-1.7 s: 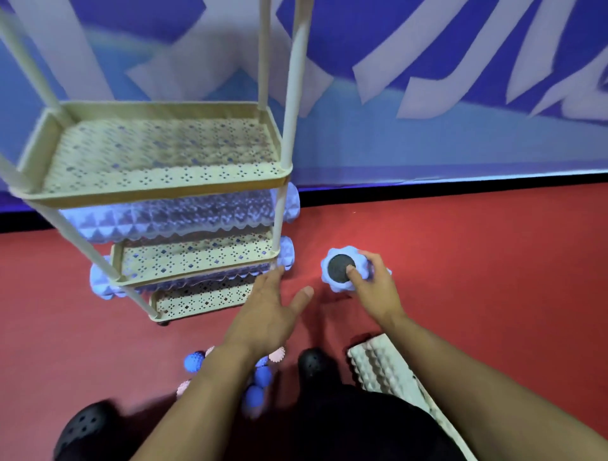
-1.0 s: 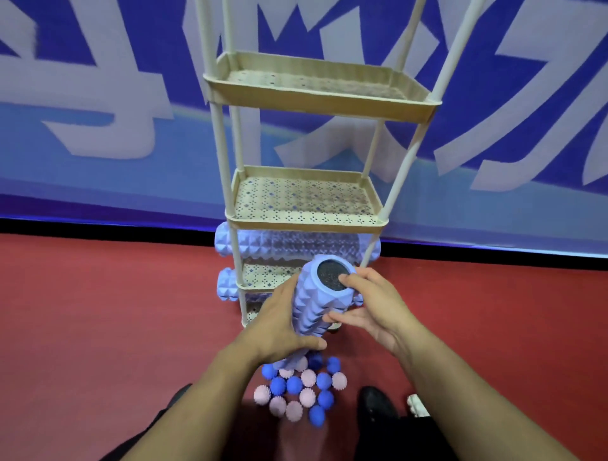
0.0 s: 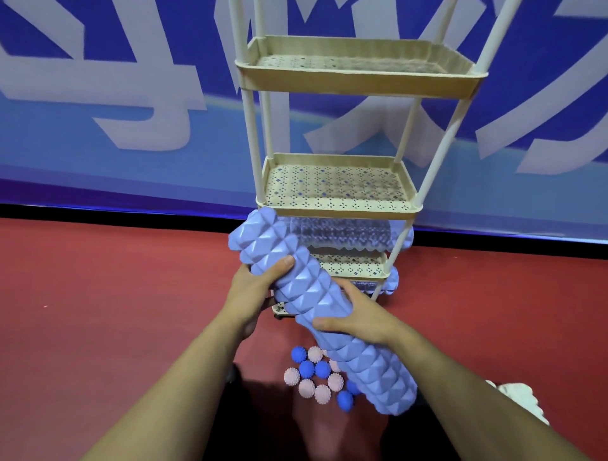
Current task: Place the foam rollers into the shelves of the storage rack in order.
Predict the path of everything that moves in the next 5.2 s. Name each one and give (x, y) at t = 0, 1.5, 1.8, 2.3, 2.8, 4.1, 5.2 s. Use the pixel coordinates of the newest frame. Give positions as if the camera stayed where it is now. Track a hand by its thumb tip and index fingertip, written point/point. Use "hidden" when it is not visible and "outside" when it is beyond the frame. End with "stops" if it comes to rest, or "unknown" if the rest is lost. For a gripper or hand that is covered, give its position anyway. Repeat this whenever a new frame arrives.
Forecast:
long blue foam roller: (323, 309) (357, 258) (329, 240) (308, 232) (310, 226) (331, 233) (331, 233)
left hand: (292, 263)/(287, 253) (299, 246)/(279, 244) (285, 241)/(266, 205) (276, 237)/(261, 206) (282, 239)/(260, 204) (291, 243)/(260, 206) (517, 331)/(492, 302)
right hand: (314, 325)/(323, 285) (327, 269)/(349, 236) (310, 253)/(331, 236) (289, 244)/(308, 232) (297, 240)/(310, 219) (330, 248)/(338, 224) (495, 354)/(500, 334)

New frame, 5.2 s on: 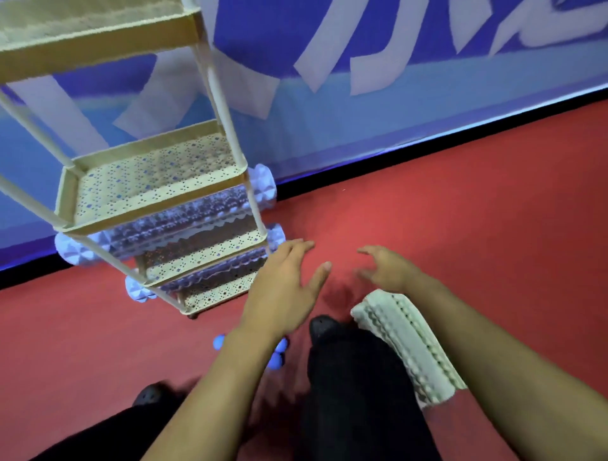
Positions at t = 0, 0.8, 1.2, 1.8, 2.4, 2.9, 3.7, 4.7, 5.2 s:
white foam roller: (399, 347) (403, 342) (419, 324) (348, 212) outside (99, 178) (155, 179) (159, 151) (159, 151)
left hand: (328, 261)/(314, 240) (403, 276)/(386, 265) (418, 261)/(400, 253) (258, 229)/(266, 236) outside outside/(12, 219) outside outside (247, 198)/(231, 183)
right hand: (354, 274)/(360, 254) (390, 346)/(411, 323) (396, 315)/(422, 306) (335, 203)/(342, 194) (16, 278)/(28, 198) (111, 220)/(101, 154) (130, 198)/(149, 173) (139, 160)/(136, 129) (290, 219)/(288, 191)

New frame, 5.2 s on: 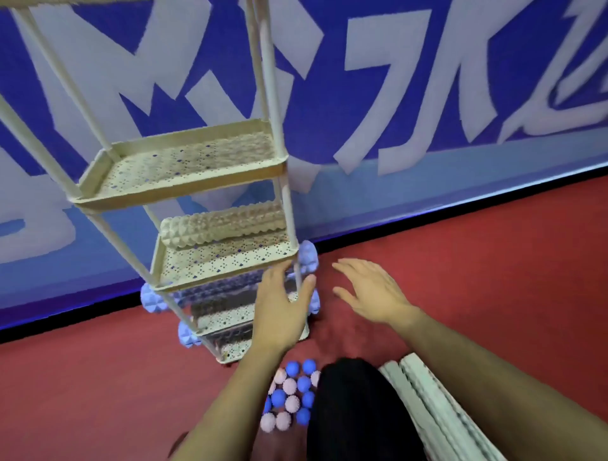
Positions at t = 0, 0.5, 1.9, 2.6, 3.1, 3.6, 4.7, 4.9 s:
white foam roller: (451, 413) (479, 389) (442, 248) (203, 257) (207, 266) (224, 251) stops
left hand: (311, 277)/(298, 263) (442, 340)/(419, 323) (397, 278)/(378, 251) (181, 309)/(160, 250) (185, 304)/(171, 246) (93, 204)/(56, 190) (246, 283)/(231, 263) (343, 309)/(329, 288)
right hand: (336, 289)/(334, 265) (441, 395)/(449, 374) (401, 259)/(408, 252) (205, 265)/(239, 277) (226, 290)/(230, 241) (229, 269)/(240, 230) (296, 285)/(296, 262) (371, 327)/(373, 302)

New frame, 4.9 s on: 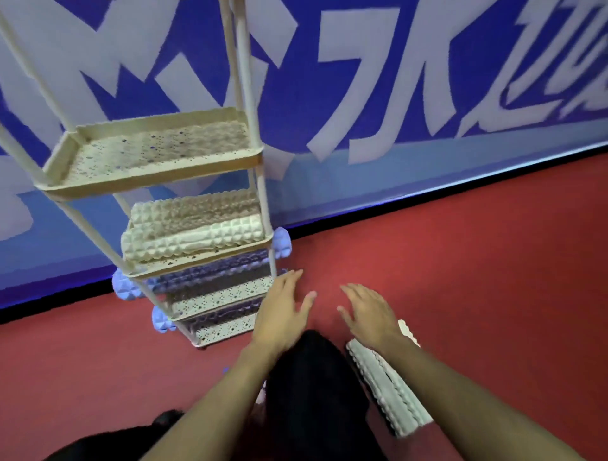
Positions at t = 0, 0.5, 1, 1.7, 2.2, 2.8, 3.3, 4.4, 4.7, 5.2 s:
white foam roller: (382, 390) (382, 390) (381, 384) (368, 384) (390, 293) (279, 232) (209, 236) (208, 220) (208, 205) (211, 205)
left hand: (314, 290)/(302, 272) (407, 318)/(394, 302) (399, 316)/(386, 305) (391, 303)/(377, 299) (373, 282)/(357, 274) (258, 291)/(228, 248) (166, 300)/(141, 242) (127, 245)/(98, 219) (140, 250)/(119, 230) (155, 255)/(136, 234)
right hand: (340, 306)/(342, 284) (407, 365)/(414, 352) (381, 378)/(386, 364) (357, 374)/(378, 361) (387, 289)/(396, 286) (264, 244)/(270, 239) (185, 247)/(216, 266) (174, 235)/(194, 198) (186, 220)/(213, 218) (193, 214)/(213, 222)

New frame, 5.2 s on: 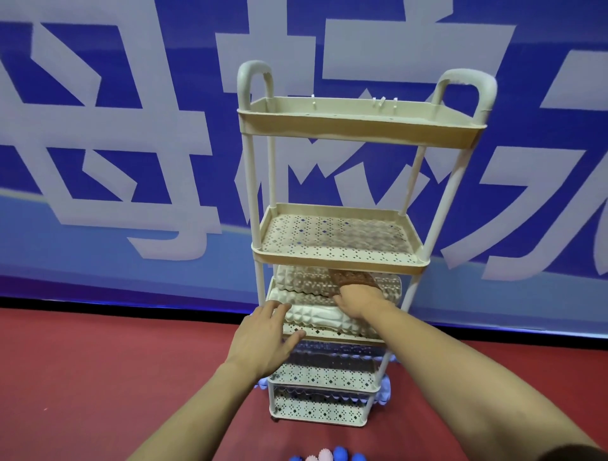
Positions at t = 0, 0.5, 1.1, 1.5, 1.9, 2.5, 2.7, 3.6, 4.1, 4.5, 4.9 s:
white foam roller: outside outside outside outside outside outside outside (407, 351) (341, 278) (355, 235) (339, 226)
left hand: (303, 328)/(289, 301) (404, 382)/(383, 350) outside outside outside outside outside/(540, 437) (356, 407)/(341, 309) (308, 305)/(308, 241) (298, 226)/(250, 178) (261, 190)/(252, 189)
right hand: (335, 295)/(348, 308) (425, 378)/(424, 348) outside outside outside outside outside (397, 369)/(374, 369) (353, 315)/(350, 245) (343, 255)/(362, 216) (336, 242)/(346, 207)

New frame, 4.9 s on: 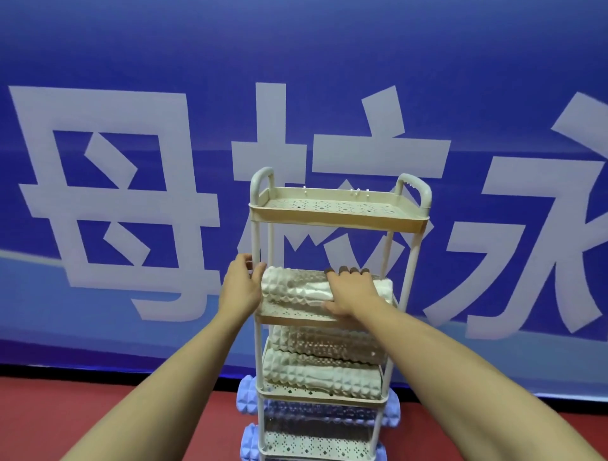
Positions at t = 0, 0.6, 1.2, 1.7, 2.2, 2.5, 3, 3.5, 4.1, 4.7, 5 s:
white foam roller: outside outside outside outside outside outside outside outside (517, 437) (370, 350) (323, 346)
left hand: (263, 261)/(255, 260) (259, 259)/(257, 267) (295, 310)/(287, 299) outside/(470, 437) outside outside outside outside (467, 407)/(459, 426) (301, 334)/(298, 337) (266, 318)/(262, 316)
right hand: (324, 303)/(332, 273) (357, 283)/(335, 262) (352, 324)/(350, 301) outside/(517, 458) outside outside outside outside (503, 448)/(480, 423) (348, 367)/(334, 374) (338, 351)/(351, 316)

